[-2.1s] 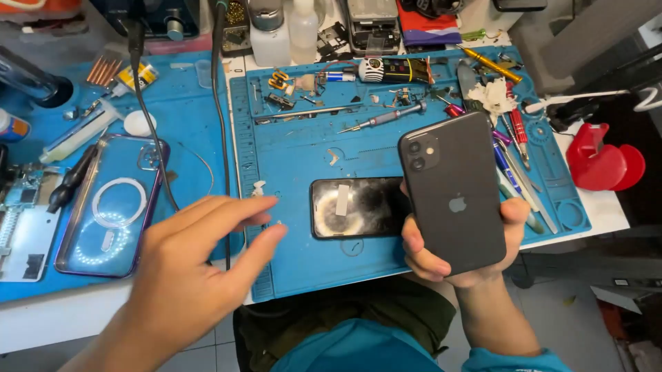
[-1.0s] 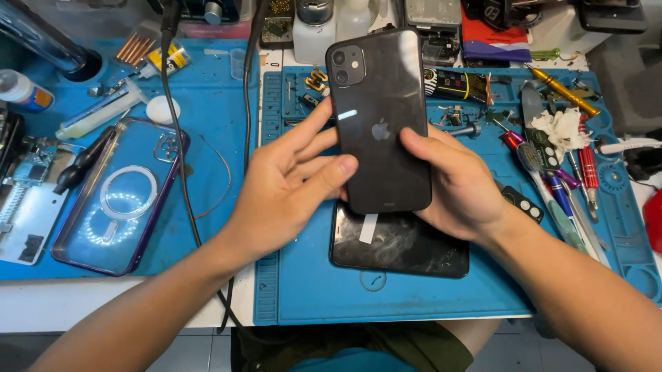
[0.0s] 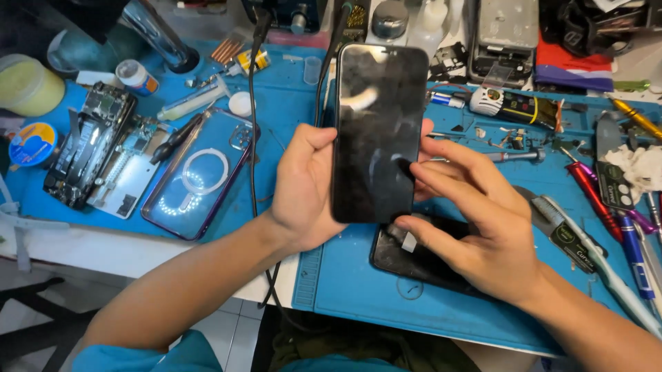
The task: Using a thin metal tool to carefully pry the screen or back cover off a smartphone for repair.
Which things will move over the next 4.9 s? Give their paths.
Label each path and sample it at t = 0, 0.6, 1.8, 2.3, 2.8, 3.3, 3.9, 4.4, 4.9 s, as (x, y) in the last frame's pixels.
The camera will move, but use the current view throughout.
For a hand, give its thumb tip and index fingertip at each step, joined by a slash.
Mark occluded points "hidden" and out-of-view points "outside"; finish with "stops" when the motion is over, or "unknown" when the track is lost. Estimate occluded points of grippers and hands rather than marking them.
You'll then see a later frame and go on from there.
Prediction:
black iPhone: (379, 134) (371, 148) (368, 150) (374, 158) (373, 154) (350, 132) (227, 108) (228, 128) (253, 105)
black phone with white sticker: (426, 258) (426, 258) (434, 249) (432, 253) (415, 247) (376, 216) (378, 202) (360, 175) (356, 177)
left hand: (340, 123)/(421, 123) (341, 119)/(415, 127) (329, 112)/(391, 138) (332, 118)/(418, 149) (334, 118)/(417, 134) (317, 101)/(395, 94) (142, 72)/(288, 56) (154, 82)/(265, 87) (184, 81)/(306, 63)
right hand: (404, 223)/(416, 168) (420, 213)/(413, 199) (458, 301)/(441, 232) (458, 301)/(435, 217) (424, 283)/(405, 189) (361, 244)/(390, 204) (365, 245)/(401, 187) (331, 195)/(381, 179) (305, 207)/(370, 190)

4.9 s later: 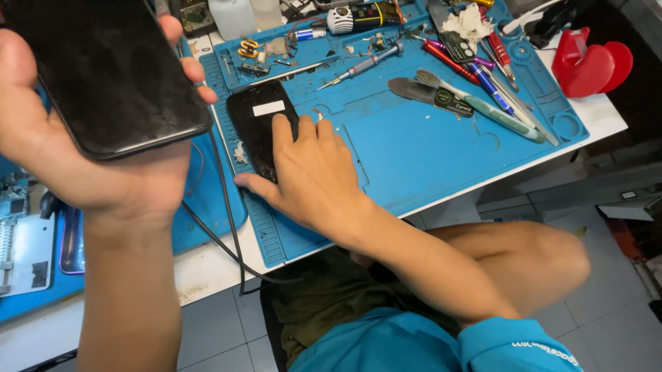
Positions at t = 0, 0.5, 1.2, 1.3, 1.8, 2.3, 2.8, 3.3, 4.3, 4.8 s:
black iPhone: (112, 64) (141, 57) (167, 79) (172, 82) (191, 75) (229, 76) (259, 66) (257, 75) (212, 81) (229, 80)
black phone with white sticker: (269, 134) (273, 137) (287, 144) stops
green and white toothbrush: (482, 106) (482, 106) (482, 106) (482, 106) (482, 106) (482, 106) (446, 75) (451, 42) (439, 48) (434, 50)
left hand: (15, 48)/(145, 10) (63, 33)/(174, 12) (97, 59)/(190, 36) (103, 62)/(195, 41) (138, 58)/(214, 42) (187, 53)/(253, 39) (228, 42)/(277, 34) (227, 58)/(283, 50) (186, 69)/(247, 65) (216, 75)/(267, 70)
right hand: (236, 182)/(286, 136) (251, 190)/(281, 135) (421, 143)/(416, 122) (430, 140)/(429, 125) (403, 56)/(367, 46) (406, 48)/(401, 51) (467, 112)/(440, 98) (445, 97)/(443, 80) (375, 87)/(354, 70) (427, 114)/(392, 73)

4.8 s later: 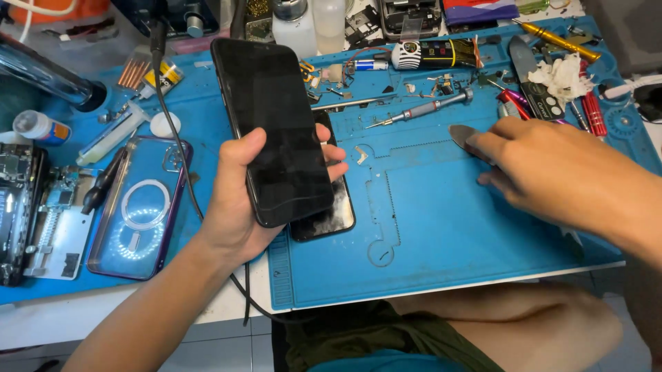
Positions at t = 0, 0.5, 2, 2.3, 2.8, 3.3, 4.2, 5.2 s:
black iPhone: (274, 132) (260, 129) (262, 136) (258, 135) (258, 132) (258, 137) (256, 135) (323, 171)
silver-blue precision screwdriver: (420, 111) (420, 111) (420, 111) (416, 117) (403, 153) (392, 175) (399, 152) (401, 158)
thin metal pry blade with black label: (472, 143) (472, 143) (504, 154) (469, 139) (484, 148) (501, 158) stops
green and white toothbrush: (513, 114) (530, 158) (584, 108) (572, 148) stops
left hand: (261, 129)/(317, 123) (247, 127)/(305, 116) (249, 136)/(304, 121) (244, 134)/(305, 118) (241, 129)/(304, 120) (243, 128)/(306, 125) (238, 129)/(309, 126) (319, 164)/(370, 163)
right hand: (489, 181)/(457, 127) (523, 211)/(515, 160) (505, 173)/(508, 127) (460, 123)/(442, 102) (410, 167)/(399, 148) (394, 193)/(387, 173) (406, 164)/(398, 152) (409, 161)/(395, 153)

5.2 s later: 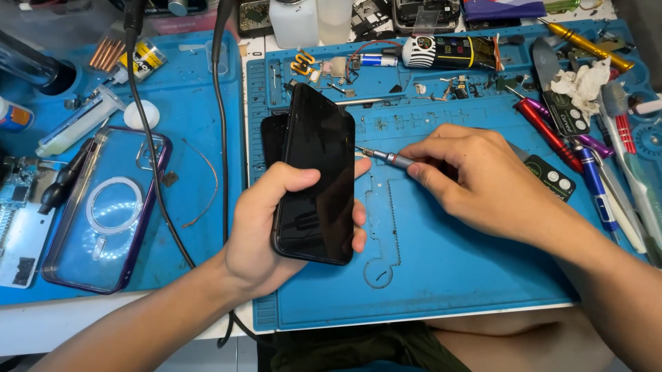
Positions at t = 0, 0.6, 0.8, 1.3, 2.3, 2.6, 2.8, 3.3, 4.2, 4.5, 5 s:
black iPhone: (316, 176) (306, 184) (283, 173) (194, 133) (170, 125) (187, 136) (203, 138) (191, 133) (199, 127) (184, 141) (187, 123)
black phone with white sticker: (275, 145) (275, 145) (275, 145) (275, 145) (304, 180) (337, 197) (343, 199) (349, 200) (357, 185) (359, 186) (363, 194)
silver-blue precision screwdriver: (403, 162) (416, 150) (416, 139) (413, 130) (417, 135) stops
left hand: (311, 168)/(370, 168) (300, 179)/(367, 172) (272, 172)/(351, 155) (172, 141)/(251, 99) (145, 132)/(225, 83) (163, 144)/(242, 95) (181, 147)/(259, 109) (161, 152)/(247, 92) (195, 148)/(259, 107) (199, 185)/(240, 171) (204, 148)/(252, 122)
right hand: (414, 167)/(398, 157) (427, 156)/(412, 146) (427, 145)/(413, 134) (415, 142)/(412, 110) (303, 245)/(334, 179) (365, 266)/(369, 181) (375, 269)/(373, 182) (400, 240)/(379, 171) (452, 190)/(399, 154) (466, 190)/(414, 156) (473, 193)/(429, 158)

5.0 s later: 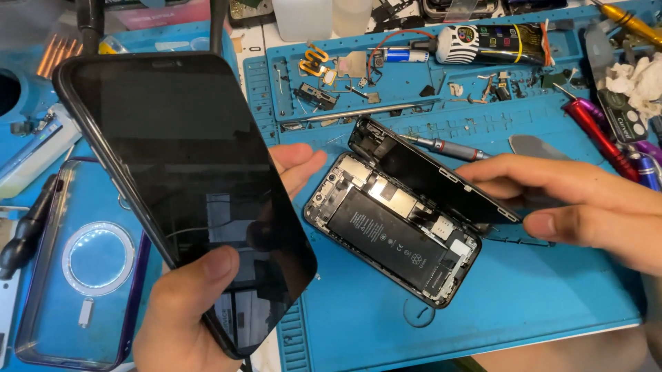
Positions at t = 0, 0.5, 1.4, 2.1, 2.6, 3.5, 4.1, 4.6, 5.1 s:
black iPhone: (193, 194) (180, 196) (184, 246) (277, 274) outside (467, 206) (398, 180) (401, 191) (409, 199)
black phone with white sticker: (394, 222) (397, 233) (354, 293) (365, 342) stops
thin metal pry blade with black label: (540, 151) (540, 151) (540, 151) (540, 151) (540, 151) (623, 230) (457, 249) (458, 262) (452, 279)
left hand: (226, 238)/(275, 171) (222, 254)/(256, 187) (149, 315)/(257, 153) (236, 299)/(341, 202) outside/(453, 338) (431, 162)/(512, 177) (350, 143)/(452, 165) (364, 152)/(427, 152) (392, 168)/(446, 181)
right hand: (524, 221)/(461, 171) (473, 292)/(433, 199) (309, 296)/(362, 204) (532, 278)/(526, 270) outside (649, 273)/(589, 246) (502, 290)/(523, 289) (511, 295)/(506, 284) (503, 311)/(493, 302)

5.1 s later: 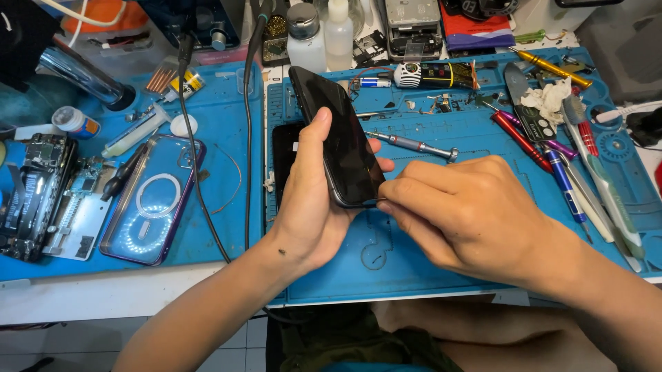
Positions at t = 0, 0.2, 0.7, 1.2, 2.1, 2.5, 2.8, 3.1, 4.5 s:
black iPhone: (339, 138) (343, 145) (340, 147) (348, 148) (346, 148) (350, 147) (355, 153) (355, 151) (341, 146)
thin metal pry blade with black label: (374, 202) (373, 208) (379, 213) (377, 225) (382, 221) (369, 234) (391, 226) (429, 221) (406, 210)
left hand: (322, 111)/(367, 135) (327, 120)/(378, 153) (323, 124)/(372, 151) (344, 132)/(363, 136) (331, 127)/(386, 157) (346, 135)/(367, 138) (336, 129)/(397, 164) (328, 129)/(398, 157) (327, 139)/(389, 151)
right hand: (390, 202)/(385, 198) (387, 209)/(382, 205) (399, 213)/(388, 204) (390, 222)/(393, 221) (403, 223)/(390, 213) (361, 291)/(383, 230) (406, 224)/(398, 216) (438, 225)/(418, 208) (385, 304)/(422, 208)

